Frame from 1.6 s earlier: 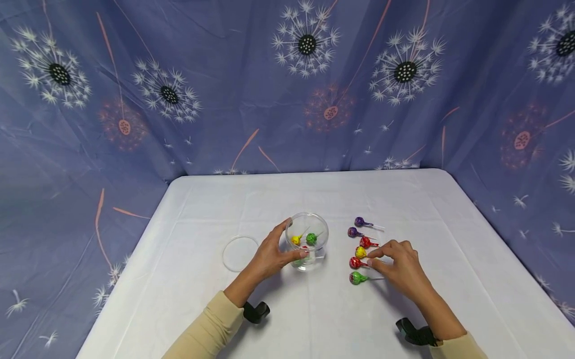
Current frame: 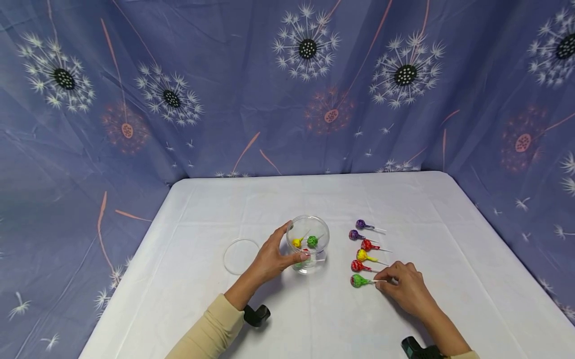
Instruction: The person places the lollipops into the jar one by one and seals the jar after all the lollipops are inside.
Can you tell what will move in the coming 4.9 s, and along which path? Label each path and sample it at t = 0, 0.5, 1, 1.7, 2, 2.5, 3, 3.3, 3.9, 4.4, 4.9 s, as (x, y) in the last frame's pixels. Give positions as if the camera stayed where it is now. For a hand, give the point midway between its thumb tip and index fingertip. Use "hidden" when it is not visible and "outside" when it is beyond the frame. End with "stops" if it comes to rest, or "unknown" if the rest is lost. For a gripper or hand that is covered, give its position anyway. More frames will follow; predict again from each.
green lollipop: (359, 281) (362, 277) (352, 246) (324, 224) (315, 232) (312, 240) (312, 243) stops
right hand: (382, 284) (384, 275) (374, 244) (342, 217) (326, 222) (317, 231) (316, 233) (327, 228) (367, 249) (380, 266) (381, 271)

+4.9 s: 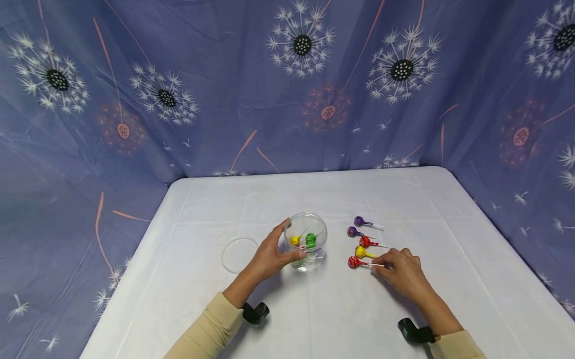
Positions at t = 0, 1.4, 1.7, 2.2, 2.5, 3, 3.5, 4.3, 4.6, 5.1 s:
red lollipop: (355, 262) (348, 229) (327, 221) (305, 227) (302, 232) (302, 237) stops
right hand: (379, 268) (368, 226) (346, 218) (319, 221) (313, 226) (309, 230) (310, 229) (356, 222) (373, 227) (381, 251)

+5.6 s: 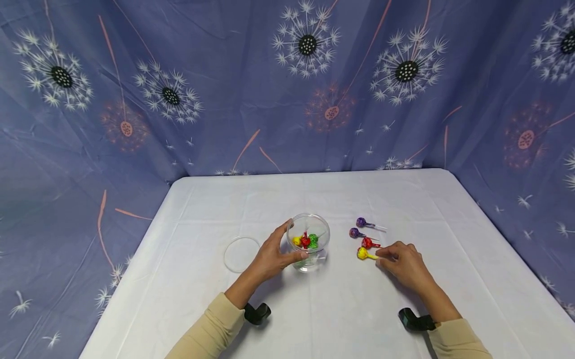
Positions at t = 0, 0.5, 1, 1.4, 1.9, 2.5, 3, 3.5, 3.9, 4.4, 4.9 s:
yellow lollipop: (364, 253) (364, 254) (364, 253) (365, 254) (360, 242) (343, 226) (320, 221) (308, 229) (307, 236) (307, 244) (307, 245)
right hand: (384, 259) (383, 260) (384, 258) (385, 254) (378, 240) (361, 220) (336, 217) (319, 223) (314, 229) (312, 230) (319, 222)

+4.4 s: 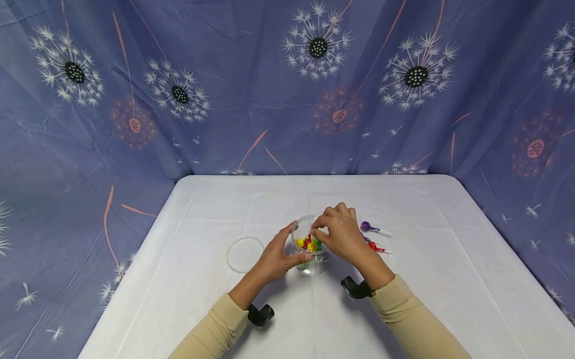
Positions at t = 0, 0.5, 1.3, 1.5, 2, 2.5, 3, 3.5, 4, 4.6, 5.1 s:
red lollipop: (373, 245) (373, 245) (373, 245) (373, 245) (373, 245) (373, 245) (373, 248) (373, 248) (373, 246) (371, 243) (359, 232)
right hand: (318, 232) (325, 224) (367, 227) (376, 233) (391, 245) (395, 251) (396, 254) (397, 255) (398, 253) (392, 238) (378, 222)

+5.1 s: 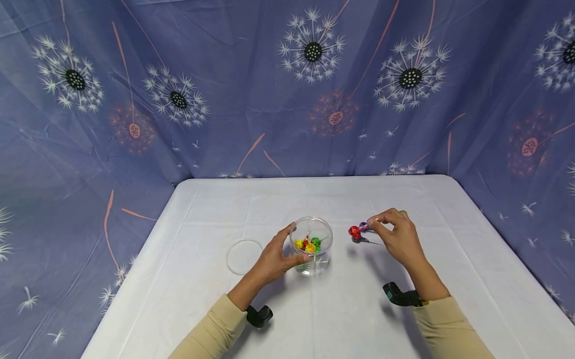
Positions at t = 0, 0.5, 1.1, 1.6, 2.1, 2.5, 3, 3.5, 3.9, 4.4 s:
red lollipop: (355, 231) (333, 221) (315, 230) (310, 235) (308, 238) (302, 249) stops
right hand: (375, 222) (351, 211) (326, 219) (316, 226) (312, 228) (311, 228) (326, 221) (348, 222) (365, 227) (373, 233)

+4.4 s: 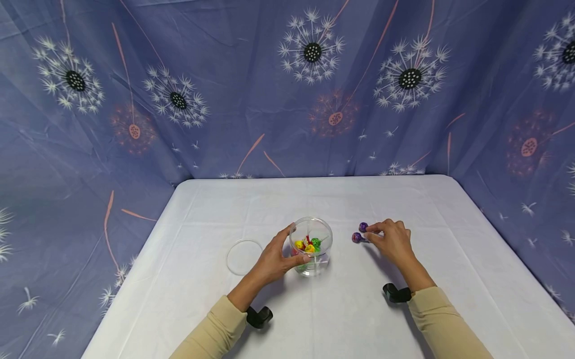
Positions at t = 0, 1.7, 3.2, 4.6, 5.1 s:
purple lollipop: (358, 237) (358, 238) (352, 228) (319, 227) (316, 235)
right hand: (373, 233) (379, 243) (369, 222) (330, 217) (321, 226)

